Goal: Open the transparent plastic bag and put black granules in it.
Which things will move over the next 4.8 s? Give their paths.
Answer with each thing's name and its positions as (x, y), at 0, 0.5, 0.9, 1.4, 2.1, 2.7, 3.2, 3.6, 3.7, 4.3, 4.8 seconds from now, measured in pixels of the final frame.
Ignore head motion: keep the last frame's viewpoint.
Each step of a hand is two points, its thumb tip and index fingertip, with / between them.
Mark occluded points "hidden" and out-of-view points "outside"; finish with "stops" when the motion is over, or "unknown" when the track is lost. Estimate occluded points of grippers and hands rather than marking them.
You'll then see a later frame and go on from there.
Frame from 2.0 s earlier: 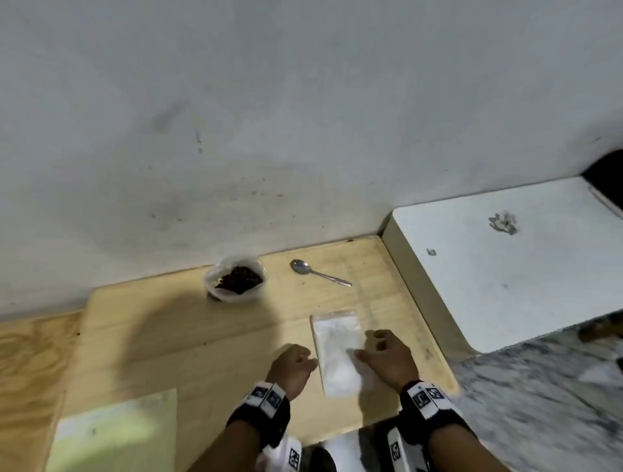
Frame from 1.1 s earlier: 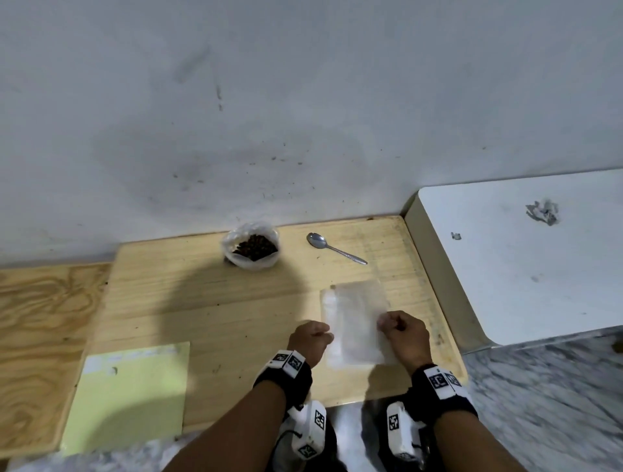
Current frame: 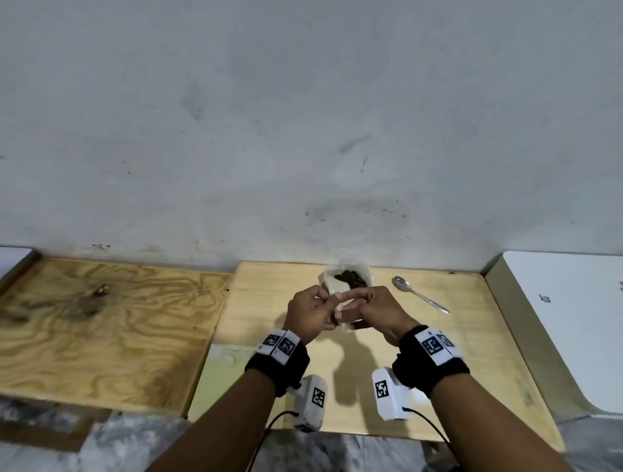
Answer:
transparent zip plastic bag: (339, 304) (326, 309) (326, 297) (322, 300) (330, 290) (337, 297) (336, 288) (329, 288) (328, 288) (326, 284) (325, 283)
metal spoon: (419, 294) (419, 294) (419, 294) (419, 294) (413, 290) (414, 294) (413, 272) (372, 272) (370, 275) (363, 280) (365, 268)
left hand: (337, 297)/(328, 306) (319, 296)/(312, 311) (336, 313)/(330, 285) (330, 323)/(333, 274) (347, 290)/(331, 273) (359, 286)/(333, 279) (357, 287)/(335, 274) (344, 293)/(331, 273) (343, 294)/(331, 272) (338, 293)/(328, 270) (338, 293)/(327, 269)
right hand: (338, 317)/(337, 303) (350, 295)/(339, 291) (345, 304)/(333, 302) (322, 305)/(324, 295) (426, 293)/(433, 289) (440, 306)/(437, 303) (430, 263)/(435, 270) (382, 265)/(388, 269) (378, 269)/(384, 274) (374, 275)/(377, 277) (382, 260)/(384, 263)

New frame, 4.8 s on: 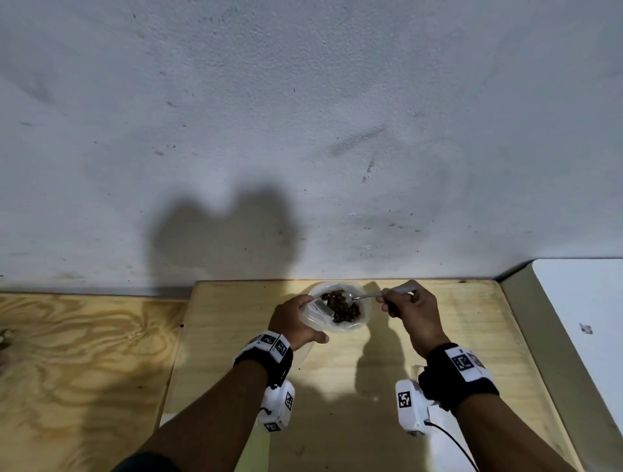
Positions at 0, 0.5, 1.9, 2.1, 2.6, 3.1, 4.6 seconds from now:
metal spoon: (362, 297) (350, 289) (364, 294) (365, 298) (354, 303) stops
right hand: (387, 293)/(390, 297) (361, 288)/(374, 291) (389, 294)/(393, 299) (385, 297)/(392, 303) (369, 305)/(381, 312) (368, 308)/(378, 318) (374, 307)/(388, 315)

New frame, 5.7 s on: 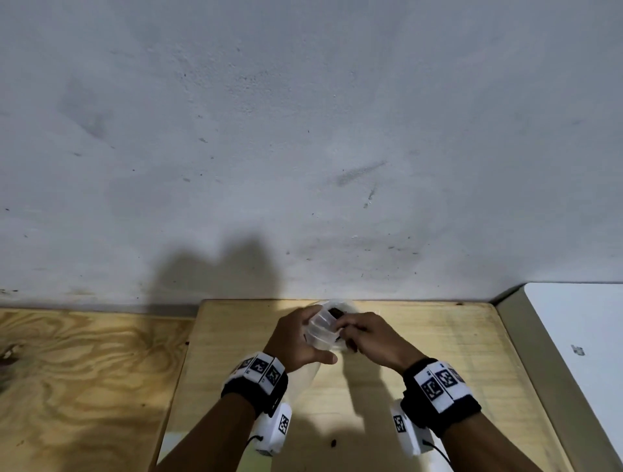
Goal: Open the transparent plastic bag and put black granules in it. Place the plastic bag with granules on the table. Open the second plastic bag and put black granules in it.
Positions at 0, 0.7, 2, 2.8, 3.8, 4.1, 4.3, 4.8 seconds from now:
transparent zip plastic bag: (319, 336) (324, 326) (323, 338) (371, 464) (356, 443) stops
transparent zip plastic bag: (435, 459) (435, 459) (435, 459) (435, 459) (463, 448) (468, 444) (459, 439) (355, 382)
left hand: (337, 362)/(322, 311) (302, 283)/(302, 291) (299, 299)/(292, 320) outside/(361, 464) (446, 457)/(434, 444) (452, 441)/(457, 435) (413, 411)/(439, 413) (361, 362)/(350, 365)
right hand: (345, 333)/(334, 338) (344, 291)/(346, 283) (340, 317)/(357, 316) outside/(393, 460) (467, 457)/(480, 433) (482, 450)/(483, 447) (473, 444)/(470, 426) (371, 397)/(373, 379)

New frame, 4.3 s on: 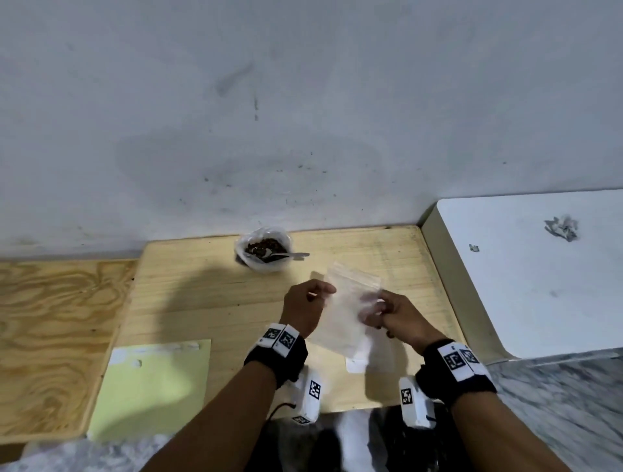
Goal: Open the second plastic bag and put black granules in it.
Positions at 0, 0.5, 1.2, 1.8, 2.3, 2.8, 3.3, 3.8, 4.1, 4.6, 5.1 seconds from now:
transparent zip plastic bag: (344, 309) (244, 263) (208, 255) (240, 232) (245, 232) (233, 253) (238, 245) stops
metal spoon: (286, 255) (286, 255) (286, 255) (286, 255) (286, 255) (286, 255) (283, 232) (284, 232) (284, 231) (277, 239) (287, 234)
left hand: (319, 301)/(335, 297) (255, 253)/(250, 259) (208, 233)/(200, 250) (248, 261)/(239, 200) (252, 255)/(248, 206) (243, 268)/(235, 243) (256, 252)/(248, 244) (257, 258)/(249, 246) (256, 258)/(249, 249) (253, 258)/(246, 246) (247, 266)/(243, 237)
right hand: (363, 318)/(363, 306) (265, 281)/(268, 266) (228, 244)/(226, 243) (267, 234)/(245, 228) (259, 238)/(250, 233) (291, 249)/(311, 240) (293, 238)/(299, 241) (294, 246)/(296, 243) (294, 242)/(299, 246) (283, 250)/(292, 250) (299, 243)/(309, 242)

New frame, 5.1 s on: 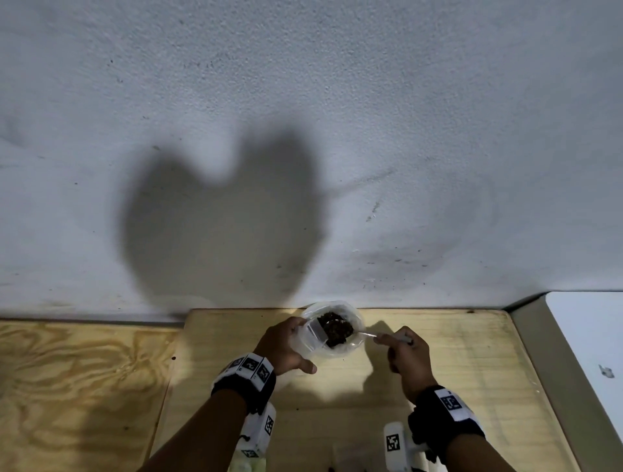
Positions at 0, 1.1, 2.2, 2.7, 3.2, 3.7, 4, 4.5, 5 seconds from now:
metal spoon: (368, 334) (369, 337) (357, 342) (350, 328) (370, 325) (370, 314) (362, 328) (357, 327) (353, 327)
left hand: (316, 369)/(305, 321) (321, 373)/(309, 322) (318, 370)/(307, 325) (319, 366)/(308, 326) (313, 367)/(307, 319) (319, 359)/(313, 329) (320, 359)/(310, 332) (318, 364)/(310, 335) (315, 372)/(306, 327)
right hand: (378, 341)/(392, 343) (381, 337)/(397, 344) (371, 343)/(383, 349) (356, 335)/(377, 343) (387, 330)/(404, 339) (380, 320)/(395, 331) (366, 337)/(372, 341) (359, 343)/(362, 345) (353, 347)/(353, 343)

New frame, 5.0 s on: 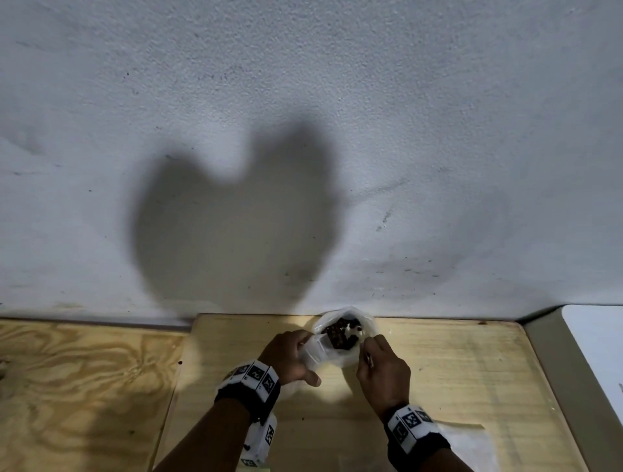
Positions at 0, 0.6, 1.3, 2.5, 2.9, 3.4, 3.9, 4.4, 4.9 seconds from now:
transparent zip plastic bag: (313, 354) (309, 349) (312, 347) (315, 343) (317, 343) (317, 343) (306, 351) (304, 374) (300, 421)
metal spoon: (361, 337) (363, 344) (368, 335) (370, 340) (371, 329) (362, 308) (368, 346) hidden hidden
left hand: (321, 382)/(313, 335) (321, 370)/(311, 343) (326, 369)/(315, 339) (326, 371)/(316, 329) (327, 373)/(317, 328) (330, 370)/(319, 327) (324, 378)/(310, 328) (325, 407)/(317, 330) (282, 352)/(287, 369)
right hand: (361, 358)/(361, 354) (364, 354)/(370, 356) (373, 349)/(379, 357) (380, 348)/(399, 360) (388, 336)/(410, 342) (371, 304)/(381, 305) (387, 343)/(394, 348) (319, 367)/(324, 391) (333, 381)/(329, 373)

